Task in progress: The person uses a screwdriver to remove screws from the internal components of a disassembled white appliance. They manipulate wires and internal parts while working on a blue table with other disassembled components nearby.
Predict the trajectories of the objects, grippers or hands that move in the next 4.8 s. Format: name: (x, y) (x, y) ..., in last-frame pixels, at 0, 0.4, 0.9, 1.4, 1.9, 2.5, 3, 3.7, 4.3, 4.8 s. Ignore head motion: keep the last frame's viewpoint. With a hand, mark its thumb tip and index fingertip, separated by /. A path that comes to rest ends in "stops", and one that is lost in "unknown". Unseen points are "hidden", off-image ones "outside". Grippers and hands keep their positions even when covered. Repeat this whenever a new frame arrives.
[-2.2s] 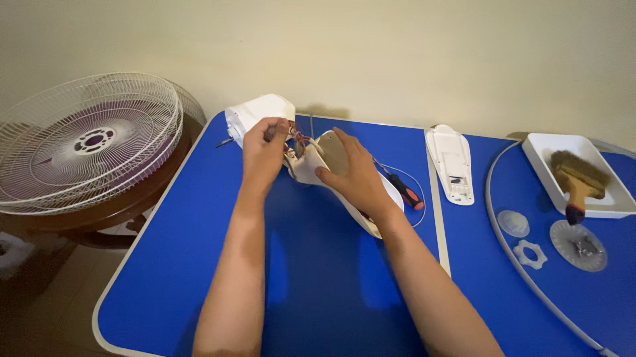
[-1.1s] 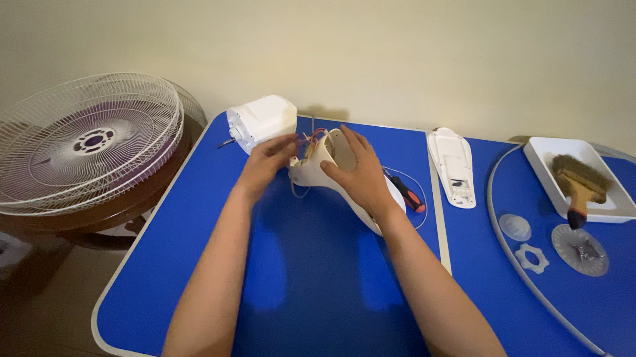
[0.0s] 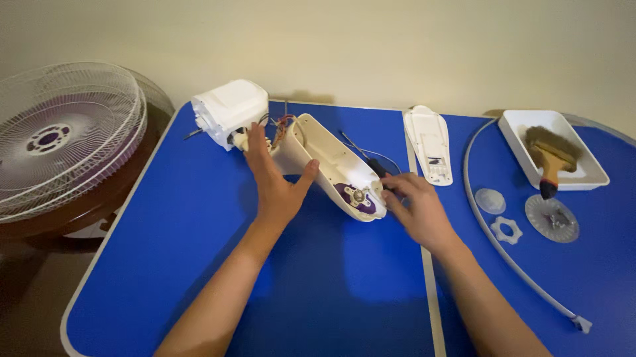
small metal nut: (358, 196) (358, 196) (361, 197) (361, 198) (362, 199) (393, 192) (417, 187) stops
left hand: (315, 163)/(259, 127) (333, 188)/(283, 149) stops
right hand: (383, 195)/(382, 183) (377, 206)/(374, 193) (365, 196)/(363, 190) (361, 202)/(361, 194) (360, 203)/(363, 196) (368, 198)/(371, 189) (417, 189)/(419, 183) (361, 213)/(360, 200) (360, 208)/(359, 202) (426, 188)/(427, 187)

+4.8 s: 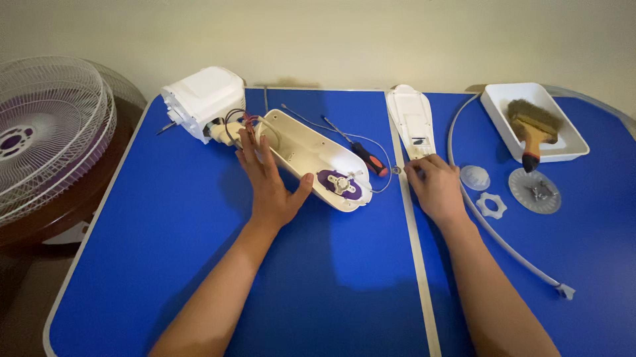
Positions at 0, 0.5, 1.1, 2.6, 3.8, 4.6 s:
red and black screwdriver: (359, 150) (359, 150) (359, 150) (387, 144) (385, 167) (355, 164)
right hand: (407, 170)/(408, 168) (405, 175)/(405, 172) (378, 183)/(379, 175) (407, 149)/(415, 143) (413, 151)/(421, 144) (362, 152)/(380, 154)

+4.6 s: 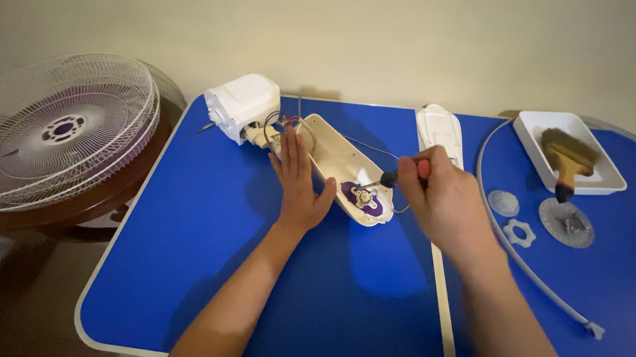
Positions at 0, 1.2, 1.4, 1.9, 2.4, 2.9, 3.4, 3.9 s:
right hand: (401, 167)/(417, 170) (419, 166)/(425, 156) (422, 160)/(421, 161) (425, 157)/(432, 152) (425, 170)/(433, 152) (425, 160)/(440, 145) (416, 162)/(421, 154) (408, 168)/(418, 157)

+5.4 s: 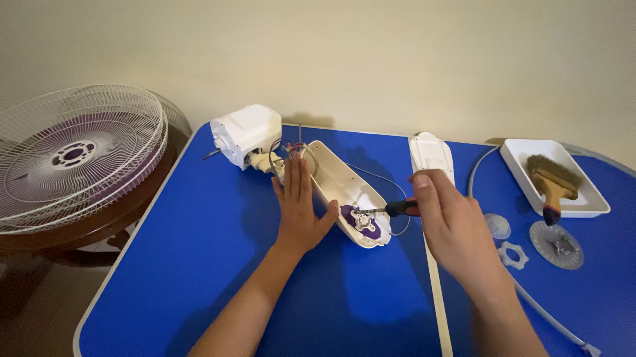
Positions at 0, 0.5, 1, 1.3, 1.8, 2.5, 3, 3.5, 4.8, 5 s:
red and black screwdriver: (396, 208) (398, 208) (399, 205) (397, 210) (400, 206) (402, 203) (403, 207) (404, 209) (416, 176) (395, 178)
right hand: (419, 185)/(417, 178) (418, 185)/(421, 181) (421, 186)/(423, 180) (420, 201)/(429, 177) (416, 192)/(428, 184) (417, 189)/(435, 167) (418, 190)/(441, 169) (420, 189)/(431, 180) (426, 180)/(429, 168) (406, 186)/(407, 176)

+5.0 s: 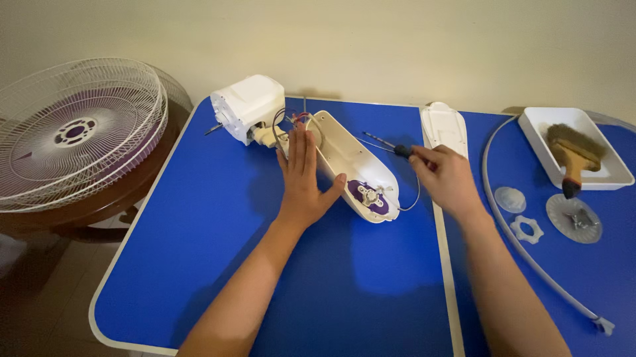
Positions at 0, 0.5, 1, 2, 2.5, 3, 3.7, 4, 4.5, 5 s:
red and black screwdriver: (402, 151) (389, 162) (392, 160) (392, 160) (392, 160) (392, 160) (392, 160) (392, 160) (390, 161) (426, 161)
right hand: (414, 159)/(416, 148) (398, 179)/(398, 164) (370, 192)/(370, 183) (412, 161)/(412, 158) (408, 167)/(408, 163) (478, 151)/(480, 149) (448, 150)/(448, 145) (449, 146)/(448, 141) (409, 181)/(417, 170) (452, 160)/(454, 163)

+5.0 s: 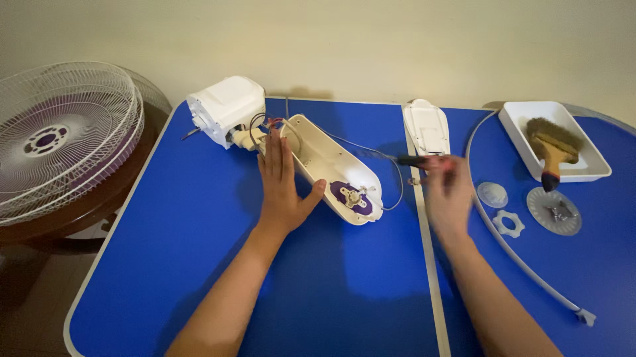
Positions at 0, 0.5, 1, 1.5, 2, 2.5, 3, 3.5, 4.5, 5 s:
red and black screwdriver: (407, 161) (431, 193) (428, 196) (415, 201) (415, 200) (413, 201) (411, 201) (403, 198) (409, 192) (411, 196)
right hand: (432, 159)/(435, 162) (468, 173)/(474, 171) (463, 183)/(470, 175) (440, 187)/(445, 188) (443, 195)/(450, 188) (440, 187)/(444, 185) (433, 180)/(435, 175) (426, 181)/(430, 160) (421, 182)/(435, 142) (421, 192)/(433, 146)

